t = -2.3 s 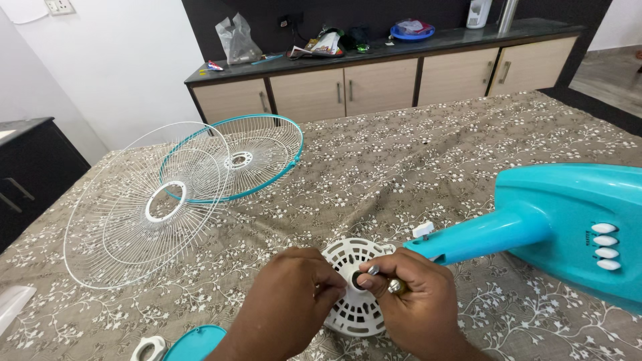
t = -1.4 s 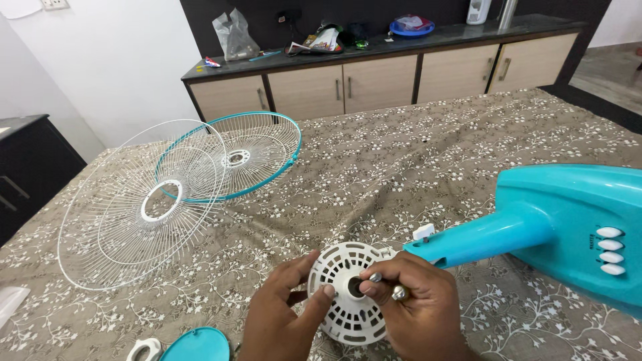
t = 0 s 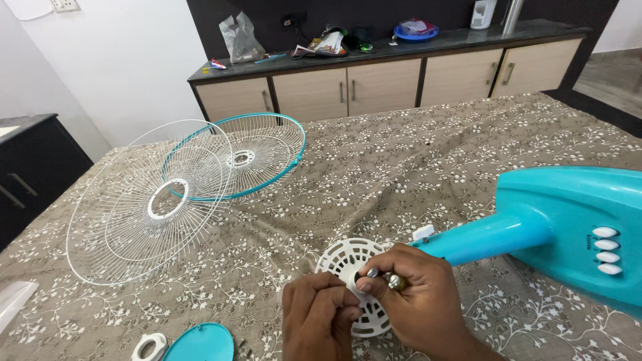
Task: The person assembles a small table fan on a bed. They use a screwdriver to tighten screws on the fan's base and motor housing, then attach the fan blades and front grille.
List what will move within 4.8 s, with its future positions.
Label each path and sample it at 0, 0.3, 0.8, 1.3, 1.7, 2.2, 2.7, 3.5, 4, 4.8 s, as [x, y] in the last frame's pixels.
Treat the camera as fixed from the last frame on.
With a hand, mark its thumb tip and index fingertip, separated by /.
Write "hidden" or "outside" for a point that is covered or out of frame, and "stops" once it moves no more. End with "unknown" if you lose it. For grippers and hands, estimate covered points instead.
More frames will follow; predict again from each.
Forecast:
left hand: [366, 301]/[352, 300] [366, 300]/[350, 299] [363, 296]/[351, 292] [360, 300]/[354, 288] [366, 306]/[359, 290] [367, 307]/[360, 291] [362, 312]/[358, 295] [364, 308]/[358, 293] [359, 307]/[356, 290] [363, 318]/[361, 297]

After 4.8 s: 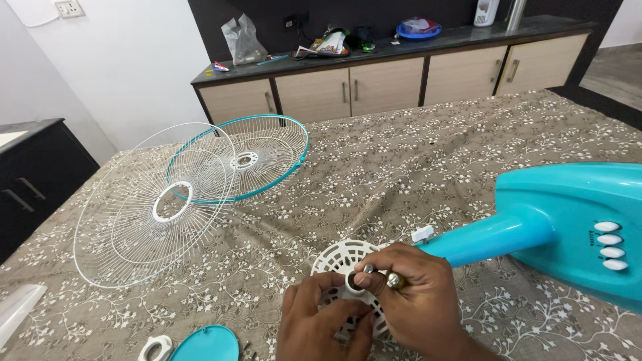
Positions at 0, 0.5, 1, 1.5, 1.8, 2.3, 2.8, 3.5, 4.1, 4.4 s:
yellow-handled screwdriver: [395, 281] [393, 282] [393, 282] [389, 274] [388, 268] [405, 300] [402, 298] [403, 312] stops
left hand: [364, 322]/[362, 301] [361, 314]/[359, 294] [364, 324]/[361, 300] [362, 279]/[359, 265] [364, 268]/[360, 263] [365, 276]/[360, 270] [368, 276]/[366, 265] [375, 281]/[366, 270] stops
right hand: [354, 276]/[360, 270] [354, 277]/[359, 272] [353, 277]/[358, 273] [352, 273]/[355, 264] [350, 268]/[354, 261] [371, 325]/[369, 303] [372, 301]/[372, 289] [369, 320]/[372, 309] [374, 325]/[372, 316] [372, 329]/[372, 319]

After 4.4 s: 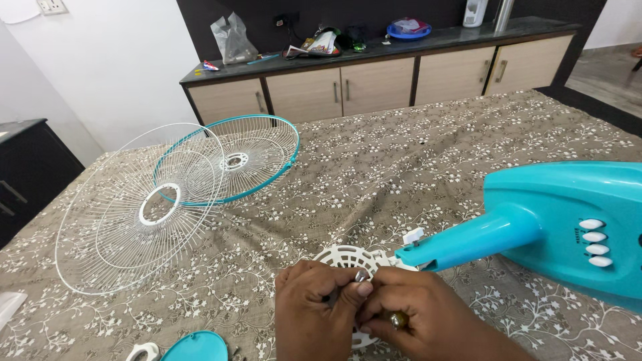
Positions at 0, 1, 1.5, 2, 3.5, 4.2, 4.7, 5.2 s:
yellow-handled screwdriver: [397, 319] [395, 308] [396, 310] [407, 281] [382, 323] [399, 308] [391, 321] [391, 321]
right hand: [365, 333]/[365, 323] [369, 325]/[365, 316] [365, 321]/[369, 317] [390, 303]/[379, 281] [388, 328]/[375, 316] [371, 308]/[371, 298] [375, 315]/[361, 304] [378, 320]/[359, 307]

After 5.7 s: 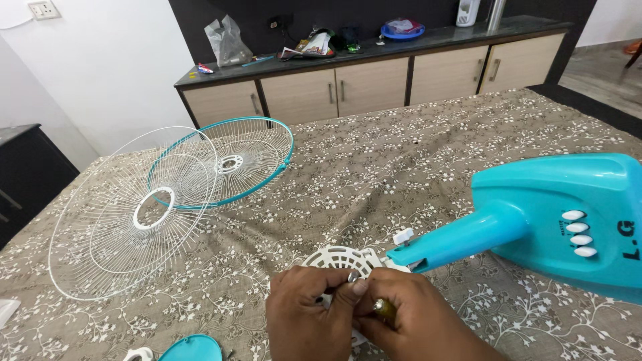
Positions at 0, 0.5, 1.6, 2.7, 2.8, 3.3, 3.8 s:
yellow-handled screwdriver: [383, 310] [397, 291] [385, 290] [379, 288] [376, 291] [383, 299] [385, 303]
teal fan base with neck: [539, 217] [537, 217] [537, 214] [547, 225] [549, 226] [564, 236] [568, 235]
right hand: [357, 323]/[365, 316] [366, 310]/[367, 296] [378, 308]/[388, 266] [370, 284]/[382, 249] [376, 294]/[380, 262] [400, 305]/[403, 279] [379, 297]/[392, 275]

